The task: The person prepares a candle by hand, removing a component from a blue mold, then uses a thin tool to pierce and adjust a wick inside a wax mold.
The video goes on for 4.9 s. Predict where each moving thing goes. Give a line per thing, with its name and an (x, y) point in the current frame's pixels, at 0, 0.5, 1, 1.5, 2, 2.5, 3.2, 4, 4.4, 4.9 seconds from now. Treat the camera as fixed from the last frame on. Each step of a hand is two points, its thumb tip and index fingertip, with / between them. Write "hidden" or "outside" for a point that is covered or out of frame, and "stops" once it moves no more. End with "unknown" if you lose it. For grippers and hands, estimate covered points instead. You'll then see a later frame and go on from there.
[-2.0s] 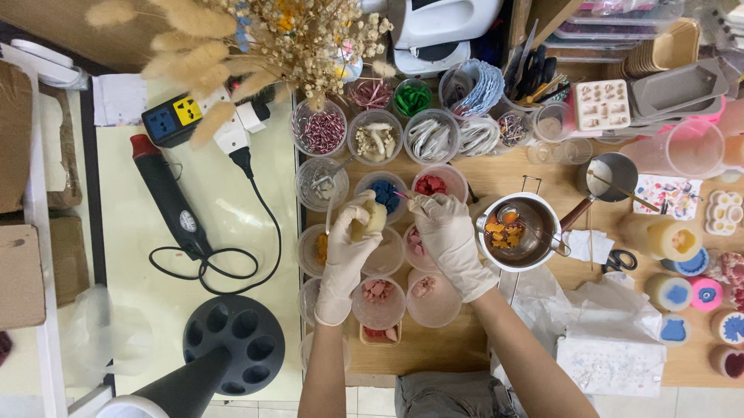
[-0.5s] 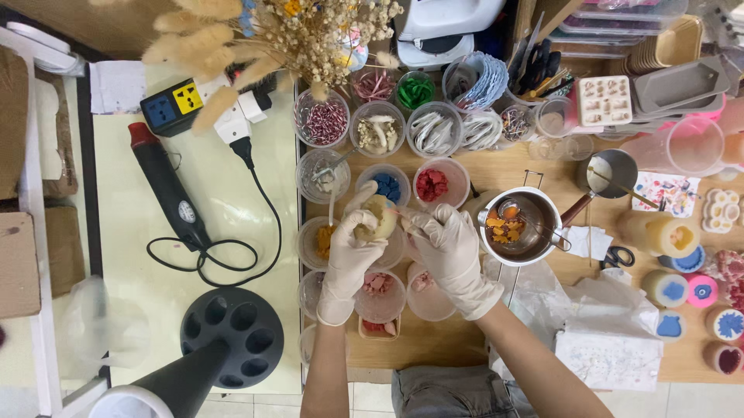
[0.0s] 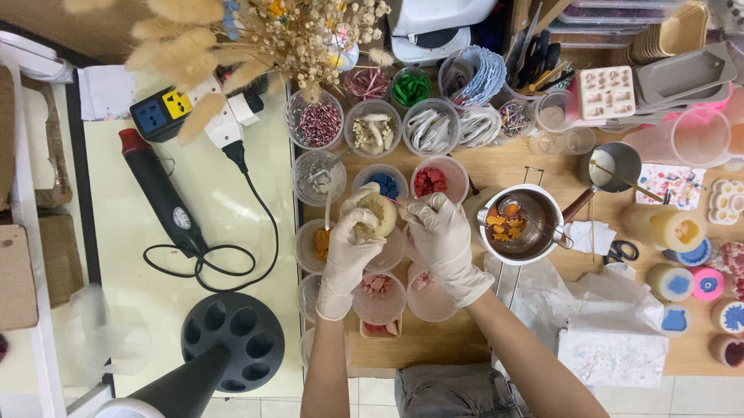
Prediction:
pale yellow round silicone mold: (375, 216) (369, 211) (356, 208) (380, 220) (378, 216) (377, 219) (375, 214) (379, 213) (373, 210) (370, 212)
thin pink-handled piercing tool: (399, 206) (395, 201) (400, 199) (411, 225) (406, 231) (402, 231) (403, 224) stops
left hand: (386, 242)/(375, 229) (379, 240)/(365, 229) (337, 220)/(363, 189) (404, 235)/(372, 196) (402, 229)/(366, 194) (402, 230)/(364, 197) (391, 227)/(357, 194) (389, 228)/(363, 198) (385, 225)/(357, 194) (390, 219)/(349, 193)
right hand: (404, 224)/(399, 204) (409, 214)/(412, 207) (404, 209)/(409, 204) (430, 240)/(427, 227) (427, 254)/(420, 237) (419, 253)/(415, 236) (414, 243)/(418, 235) (414, 242)/(418, 231) (418, 235)/(421, 228) (413, 238)/(412, 224)

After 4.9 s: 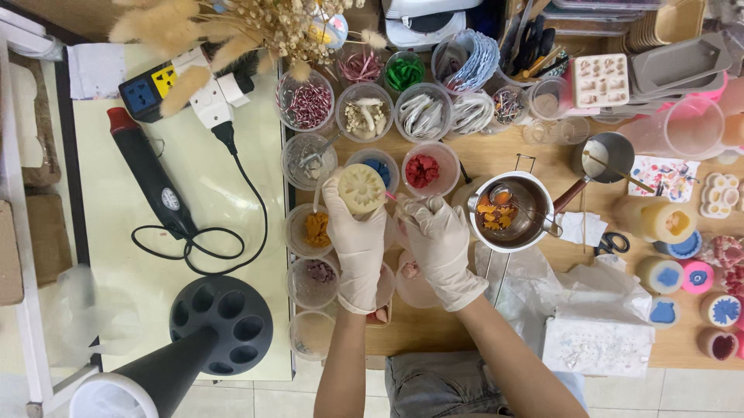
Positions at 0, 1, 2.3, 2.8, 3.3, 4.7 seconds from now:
pale yellow round silicone mold: (360, 190) (362, 187) (364, 188) (364, 186) (365, 187) (348, 177)
left hand: (380, 198)/(340, 170) (387, 201)/(353, 167) (385, 203)/(352, 165) (385, 199)/(352, 164) (386, 202)/(354, 167) (376, 180)/(354, 164)

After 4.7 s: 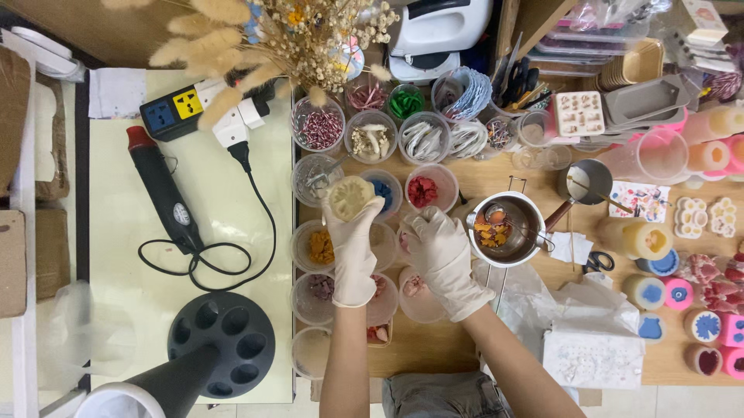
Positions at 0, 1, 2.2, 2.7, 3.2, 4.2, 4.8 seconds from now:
pale yellow round silicone mold: (351, 199) hidden hidden hidden hidden (530, 345) (561, 345)
thin pink-handled piercing tool: hidden (377, 198) outside outside (732, 263) (636, 207) (626, 206)
left hand: (379, 202)/(357, 187) (363, 175)/(401, 177) (524, 325)/(541, 292) unknown
right hand: (406, 227)/(406, 215) (396, 208)/(389, 192) outside outside outside/(742, 277) (651, 196)/(647, 191) (643, 182)/(645, 172)

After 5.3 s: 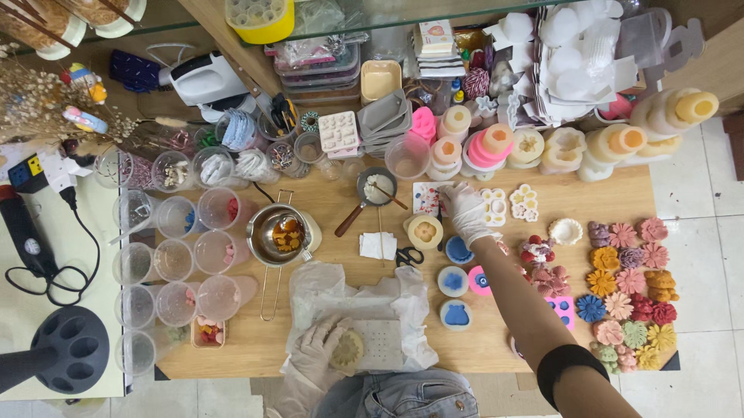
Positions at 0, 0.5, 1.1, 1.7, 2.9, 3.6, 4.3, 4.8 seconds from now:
pale yellow round silicone mold: (346, 349) (345, 350) (347, 353) (345, 354) (345, 354) (333, 367) (306, 355) (306, 355)
thin pink-handled piercing tool: (443, 207) (447, 213) (453, 220) (453, 220) (453, 220) hidden hidden hidden
left hand: (350, 374)/(344, 325) (348, 375)/(346, 320) (351, 380)/(347, 321) (352, 382)/(347, 321) (351, 378)/(344, 322) (346, 388)/(341, 331) (301, 368)/(292, 326) (289, 337)/(287, 311)
right hand: (441, 196)/(442, 190) (441, 192)/(451, 188) (460, 195)/(466, 188) (461, 194)/(469, 191) (471, 194)/(470, 201) (375, 187)/(369, 189) (310, 167)/(315, 166) (312, 164)/(314, 161)

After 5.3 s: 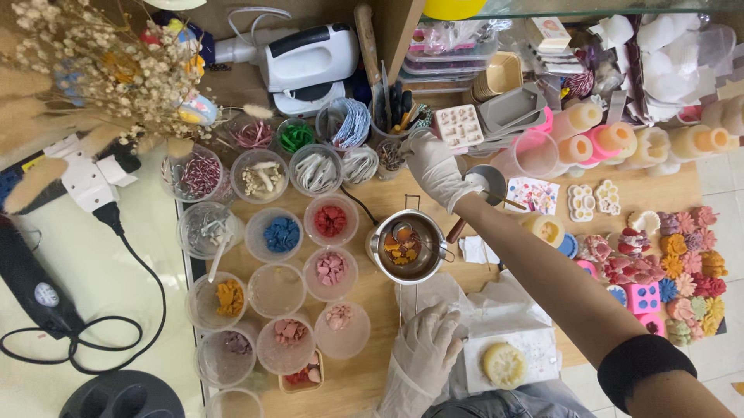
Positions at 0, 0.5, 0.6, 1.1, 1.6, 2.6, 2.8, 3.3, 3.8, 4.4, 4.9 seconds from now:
small round metal wick tab: hidden hidden hidden hidden hidden hidden hidden (421, 191) (545, 347) outside outside
left hand: (459, 343)/(453, 314) (463, 338)/(460, 312) (461, 337)/(458, 311) (457, 336)/(456, 311) (456, 336)/(454, 307) (457, 341)/(454, 310) (456, 340)/(453, 309) (438, 319)/(413, 294) (544, 358)/(528, 348) outside outside
right hand: (409, 153)/(405, 149) (395, 164)/(393, 155) (394, 159)/(395, 156) (394, 154)/(391, 151) (395, 153)/(397, 151) (405, 149)/(413, 148) (404, 147)/(412, 149) (428, 195)/(429, 194) (560, 358)/(561, 344) outside outside

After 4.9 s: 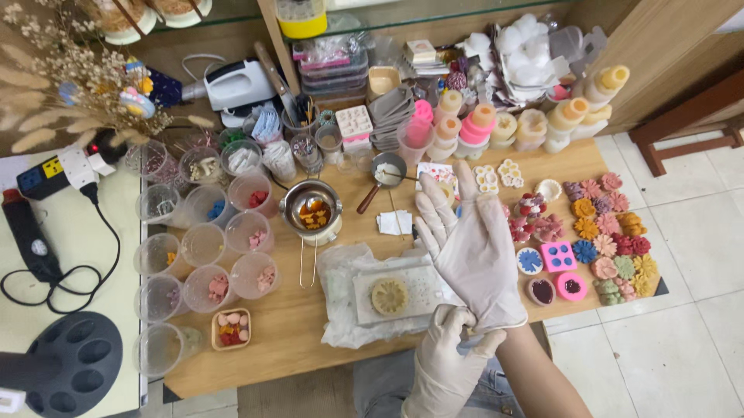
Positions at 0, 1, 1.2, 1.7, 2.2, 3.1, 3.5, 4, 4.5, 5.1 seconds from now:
small round metal wick tab: (423, 270) (384, 201) (381, 176) (403, 163) (433, 146) (398, 157) (424, 226) (415, 262) (417, 262) (429, 259)
left hand: (502, 337)/(472, 325) (361, 219)/(379, 193) (353, 201)/(370, 171) (342, 171)/(369, 126) (383, 194)/(413, 136) (347, 204)/(383, 148) (400, 251)/(418, 226) (300, 265)/(345, 217) (293, 237)/(331, 189) (285, 215)/(310, 170)
right hand: (492, 203)/(462, 164) (431, 354)/(414, 298) (407, 320)/(399, 298) (425, 340)/(425, 334) (432, 284)/(466, 254) (436, 283)/(453, 257) (429, 241)/(426, 220) (414, 266)/(413, 258) (419, 272)/(424, 240) (370, 326)/(370, 278)

